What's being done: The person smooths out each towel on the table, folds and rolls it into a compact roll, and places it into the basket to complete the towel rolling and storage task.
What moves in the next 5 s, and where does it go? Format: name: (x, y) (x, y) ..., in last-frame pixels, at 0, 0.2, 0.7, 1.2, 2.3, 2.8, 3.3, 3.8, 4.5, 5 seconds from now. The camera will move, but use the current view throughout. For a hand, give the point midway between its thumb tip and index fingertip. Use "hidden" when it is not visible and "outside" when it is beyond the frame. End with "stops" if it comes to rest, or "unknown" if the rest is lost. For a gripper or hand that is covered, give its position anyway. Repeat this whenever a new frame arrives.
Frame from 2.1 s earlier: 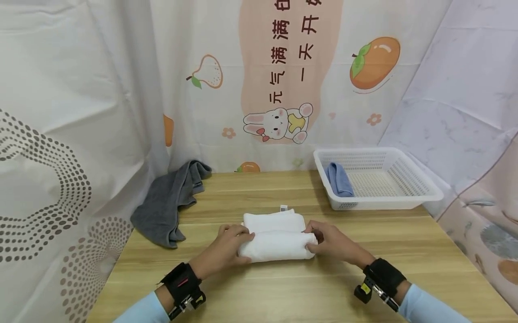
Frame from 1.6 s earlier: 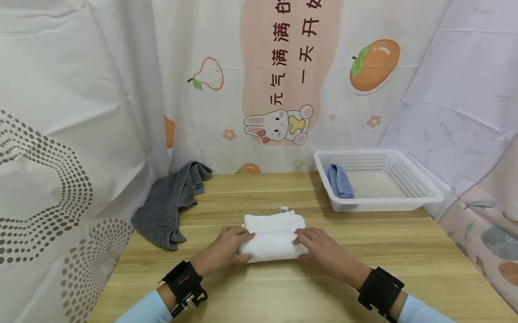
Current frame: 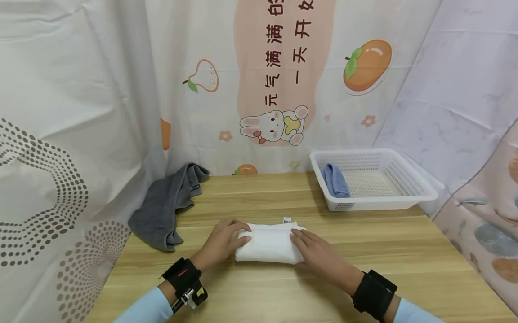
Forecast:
white towel: (270, 244) (271, 244) (271, 240) (269, 244) (275, 239) (271, 239) (273, 236) stops
left hand: (255, 238) (257, 238) (260, 241) (260, 240) (265, 246) (264, 244) (264, 238) stops
right hand: (299, 253) (300, 253) (298, 242) (297, 244) (295, 244) (288, 241) (289, 238) (285, 239) (285, 236) (286, 234)

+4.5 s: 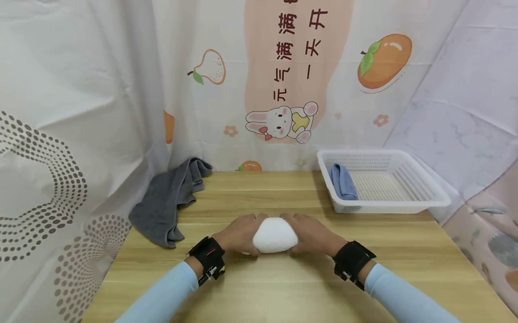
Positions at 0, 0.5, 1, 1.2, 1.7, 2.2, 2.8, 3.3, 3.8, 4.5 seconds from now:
white towel: (275, 235) (275, 235) (274, 235) (270, 234) (309, 197) (358, 180) (354, 180) (364, 168) (372, 159) (373, 158)
left hand: (269, 240) (267, 239) (264, 237) (259, 234) (280, 219) (348, 206) stops
right hand: (290, 238) (291, 236) (291, 237) (293, 237) (330, 210) (376, 199) (371, 198) (381, 189) (388, 180) (389, 178)

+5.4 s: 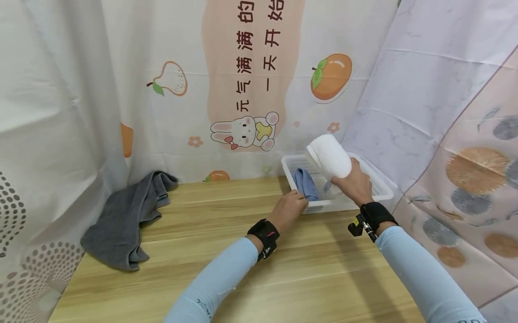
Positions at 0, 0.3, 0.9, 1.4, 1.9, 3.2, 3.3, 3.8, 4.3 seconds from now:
white towel: (330, 158) (331, 157) (335, 160) (336, 161) (335, 163) (326, 172) (325, 172) (320, 174) (318, 174)
right hand: (348, 169) (347, 168) (350, 169) (354, 171) (352, 172) (344, 178) (343, 178) (337, 181) (331, 186)

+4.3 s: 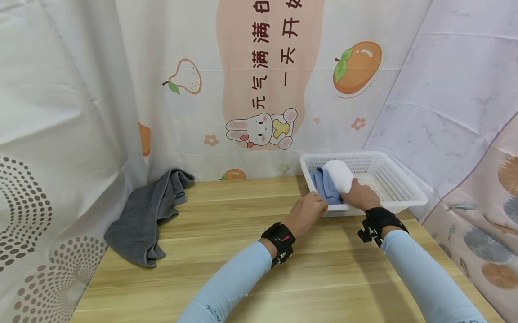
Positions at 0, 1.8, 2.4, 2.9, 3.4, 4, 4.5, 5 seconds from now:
white towel: (339, 176) (333, 188) stops
dark gray towel: (143, 217) (149, 211) (244, 250) (239, 256) (263, 245) (264, 250) (254, 253) (259, 261)
left hand: (331, 211) (164, 223) (224, 261) (227, 230) (210, 235) (195, 226) (173, 232) unknown
right hand: (355, 188) (306, 201) (272, 238) (258, 234) (305, 211) (322, 227) (331, 214) (340, 214)

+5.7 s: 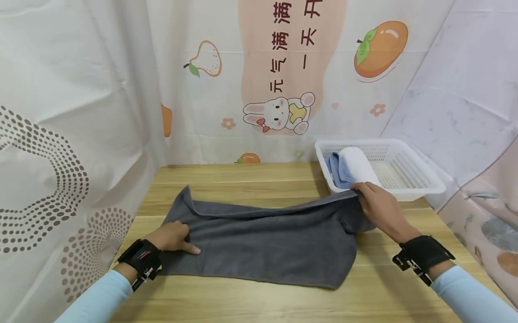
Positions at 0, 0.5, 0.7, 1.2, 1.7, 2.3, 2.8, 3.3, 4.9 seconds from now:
dark gray towel: (263, 242) (259, 242) (253, 240) (254, 231) (251, 225) (246, 231) (249, 234) stops
left hand: (196, 246) (198, 207) (177, 210) (148, 199) (135, 198) (138, 227) (132, 260) (154, 256) (161, 245)
right hand: (361, 192) (354, 203) (367, 197) (381, 171) (383, 167) (371, 212) (373, 224) (366, 211) (369, 226)

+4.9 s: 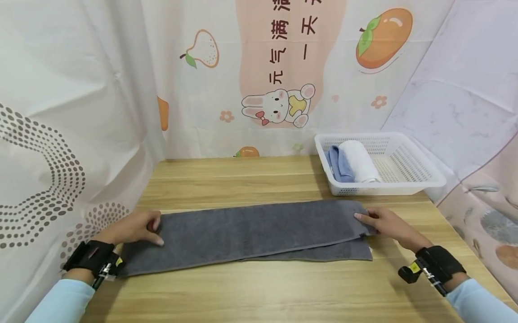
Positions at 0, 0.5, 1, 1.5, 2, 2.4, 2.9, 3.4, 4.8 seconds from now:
dark gray towel: (249, 233) (249, 234) (247, 236) (247, 236) (246, 236) (255, 236) (289, 236) (283, 236) (280, 246)
left hand: (159, 240) (157, 254) (159, 232) (151, 219) (149, 227) (191, 208) (273, 223) (253, 224) (244, 255)
right hand: (368, 222) (371, 230) (368, 227) (333, 235) (332, 235) (319, 231) (268, 235) (291, 216) (321, 222)

